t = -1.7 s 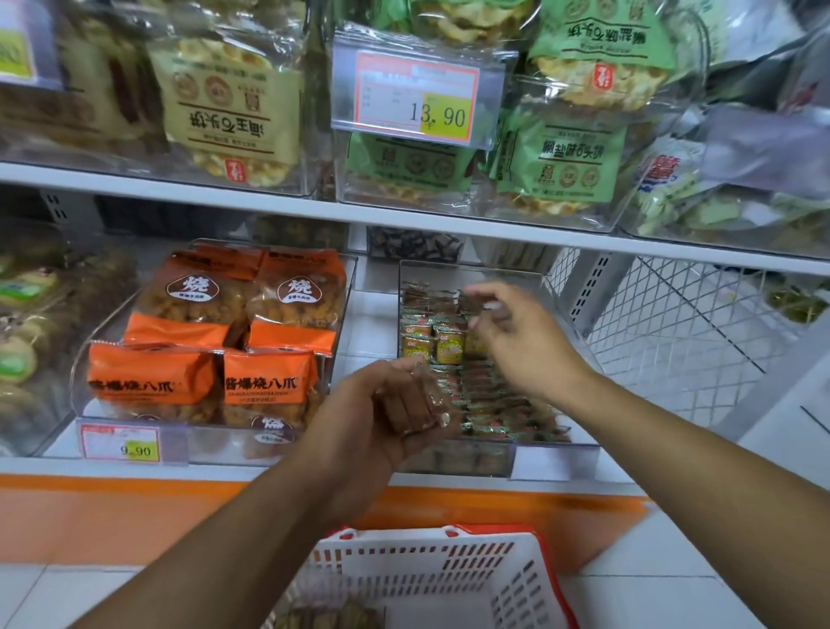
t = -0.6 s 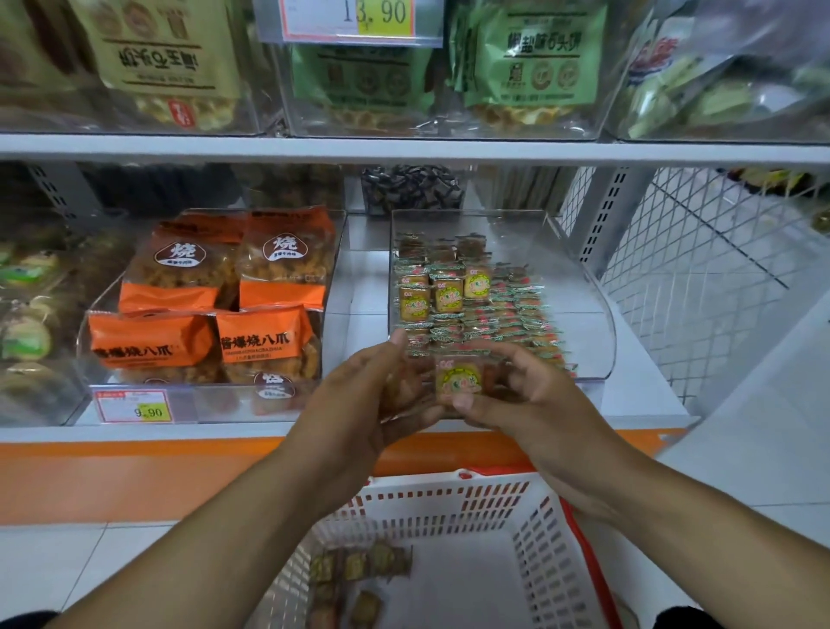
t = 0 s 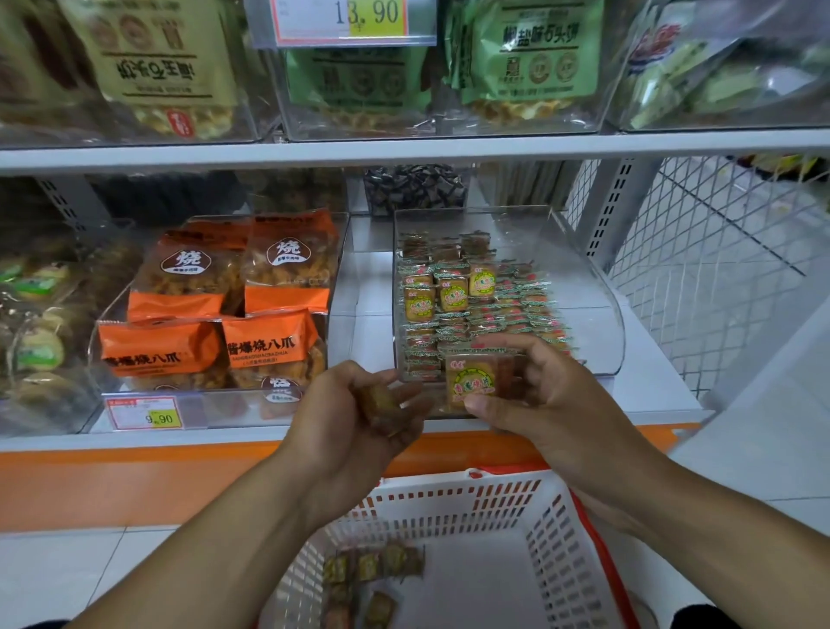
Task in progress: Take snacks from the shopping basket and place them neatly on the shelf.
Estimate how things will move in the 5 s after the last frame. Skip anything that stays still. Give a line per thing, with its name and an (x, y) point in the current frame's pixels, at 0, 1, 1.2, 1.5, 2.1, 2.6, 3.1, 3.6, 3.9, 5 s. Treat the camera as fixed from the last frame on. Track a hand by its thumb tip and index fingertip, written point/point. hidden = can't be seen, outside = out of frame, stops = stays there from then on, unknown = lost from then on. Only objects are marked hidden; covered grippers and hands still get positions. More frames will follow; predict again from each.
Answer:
bunch of small yellow-label snack packets: (469, 381) (450, 384) (448, 381) (451, 384) (455, 393) (457, 393) (432, 393) (455, 393) (455, 394) (508, 257)
left hand: (386, 390)/(424, 382) (415, 358)/(445, 343) (407, 358)/(430, 347) (425, 372)/(429, 352) (459, 402)/(462, 393) (442, 416)/(458, 396) (446, 407)/(454, 377) (439, 388)/(438, 376) (416, 364)/(454, 372) (499, 407)/(491, 328)
right hand: (463, 404)/(474, 340) (463, 413)/(451, 382) (458, 410)/(444, 383) (446, 415)/(427, 380) (442, 425)/(444, 377) (480, 408)/(464, 401) (447, 401)/(439, 364) (479, 407)/(468, 352) (466, 405)/(453, 350) (508, 271)/(514, 243)

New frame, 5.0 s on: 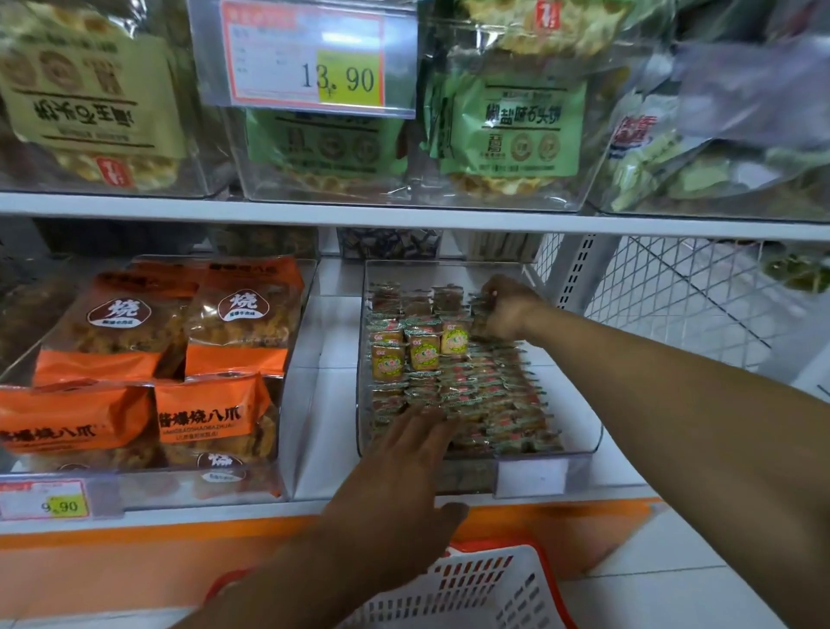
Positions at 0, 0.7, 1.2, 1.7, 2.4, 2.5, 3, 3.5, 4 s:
left hand: (472, 492)/(464, 398) (465, 499)/(461, 403) (441, 489)/(453, 438) outside outside outside outside outside outside
right hand: (482, 328)/(488, 299) (483, 315)/(472, 294) (489, 287)/(478, 261) outside outside outside outside outside outside

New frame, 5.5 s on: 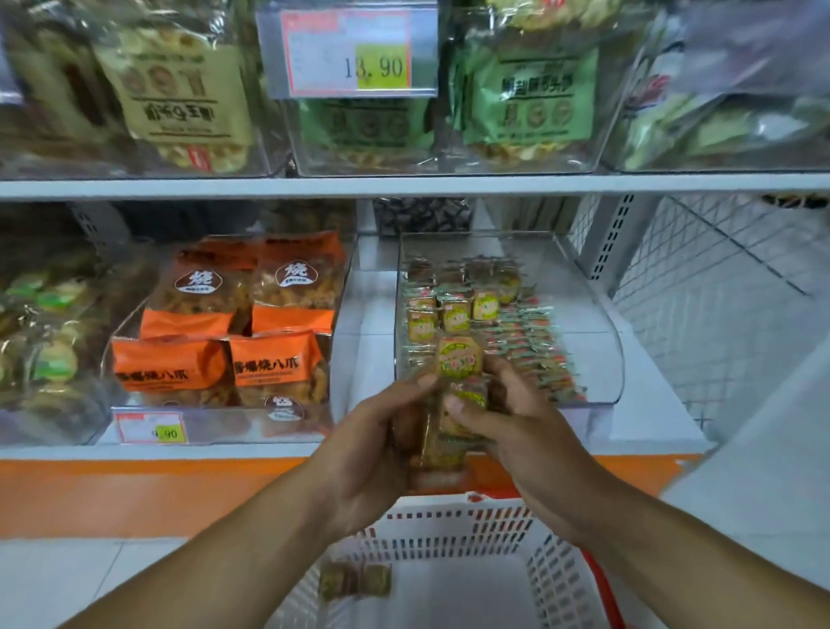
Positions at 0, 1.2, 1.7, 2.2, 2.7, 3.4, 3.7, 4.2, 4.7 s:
small yellow-label snack packet: (459, 359) (459, 381) (433, 392) (461, 366) (480, 341) (516, 306) stops
handful of small yellow-label snack packets: (450, 425) (432, 420) (402, 425) (414, 409) (417, 407) (418, 395) (423, 382) (413, 388) (439, 411)
left hand: (442, 397)/(463, 387) (436, 411)/(442, 379) (431, 394)/(425, 381) (426, 351)/(443, 348) (432, 357)/(437, 359) (419, 328)/(440, 361) (398, 330)/(443, 358) (396, 371)/(428, 343) (415, 380)/(441, 359)
right hand: (443, 399)/(446, 356) (459, 413)/(443, 391) (490, 408)/(488, 383) (463, 383)/(457, 382) (476, 356)/(483, 322) (517, 309)/(514, 273) (483, 281)/(484, 257) (493, 367)/(482, 345) (439, 437)/(435, 406)

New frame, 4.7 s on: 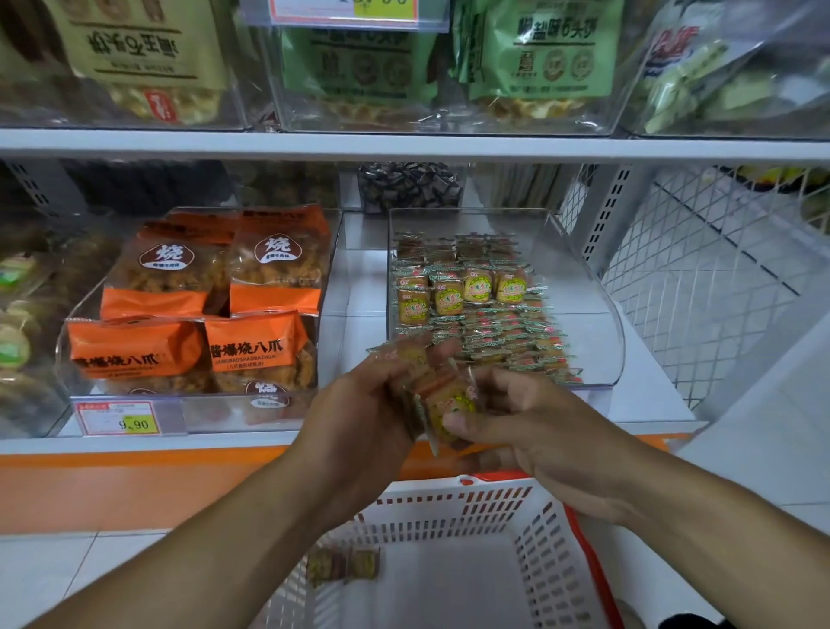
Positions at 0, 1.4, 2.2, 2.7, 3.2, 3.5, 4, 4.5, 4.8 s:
handful of small yellow-label snack packets: (438, 396) (445, 410) (496, 315) (480, 301) (523, 297) (515, 300) stops
small yellow-label snack packets: (324, 564) (324, 564) (324, 564) (324, 564) (324, 564) (324, 564) (324, 564) (324, 564) (313, 551)
left hand: (412, 363)/(438, 340) (395, 331)/(434, 374) (482, 372)/(461, 325) (474, 393)/(460, 339) (481, 405)/(469, 349) (482, 412)/(470, 352) (332, 600)/(340, 584) outside (324, 605)/(331, 576)
right hand: (441, 423)/(434, 391) (455, 444)/(450, 391) (496, 341)/(493, 298) (487, 317)/(479, 264) (535, 305)/(530, 280) (536, 304)/(520, 266) (365, 497)/(356, 509) outside (356, 562)/(372, 548)

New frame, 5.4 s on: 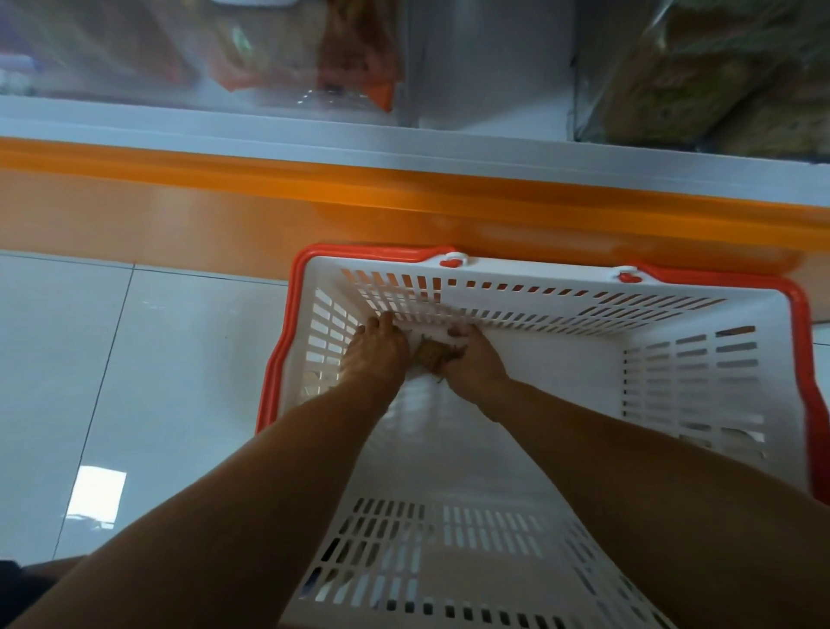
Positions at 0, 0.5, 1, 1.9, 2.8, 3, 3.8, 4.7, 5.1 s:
small yellow-label snack packets: (414, 389) (442, 417) hidden hidden hidden hidden hidden hidden hidden
small yellow-label snack packet: (434, 354) (475, 404) hidden outside hidden hidden hidden hidden hidden
left hand: (397, 364)/(394, 329) (429, 430)/(420, 408) (626, 342)/(632, 322) unknown
right hand: (424, 356)/(443, 338) (472, 418)/(472, 389) unknown

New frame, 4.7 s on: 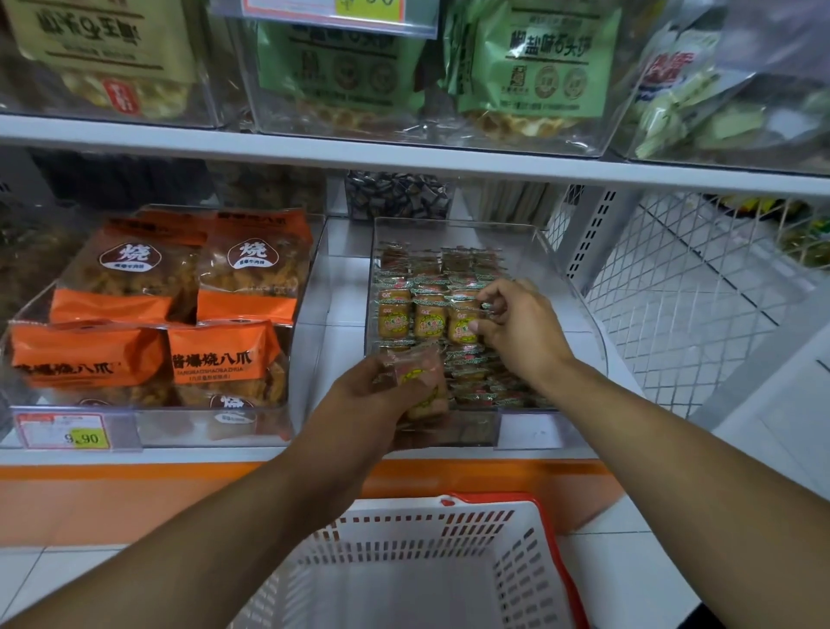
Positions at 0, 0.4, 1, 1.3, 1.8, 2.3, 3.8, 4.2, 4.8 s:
small yellow-label snack packets: (419, 381) (409, 367) (395, 359) (392, 379) (391, 364) (406, 331) (442, 323) (417, 321) (415, 326)
left hand: (433, 375)/(434, 355) (434, 360)/(420, 347) (406, 350)/(408, 349) (408, 357)/(403, 352) (385, 343)/(433, 331) (411, 333)/(407, 318) (414, 327)/(421, 293) (417, 368)/(404, 333) (454, 375)/(415, 334)
right hand: (472, 323)/(478, 303) (421, 366)/(416, 324) (446, 334)/(441, 320) (446, 325)/(435, 302) (387, 373)/(382, 340) (415, 350)/(413, 325) (478, 337)/(499, 292) (489, 339)/(509, 295) (482, 327)/(499, 279)

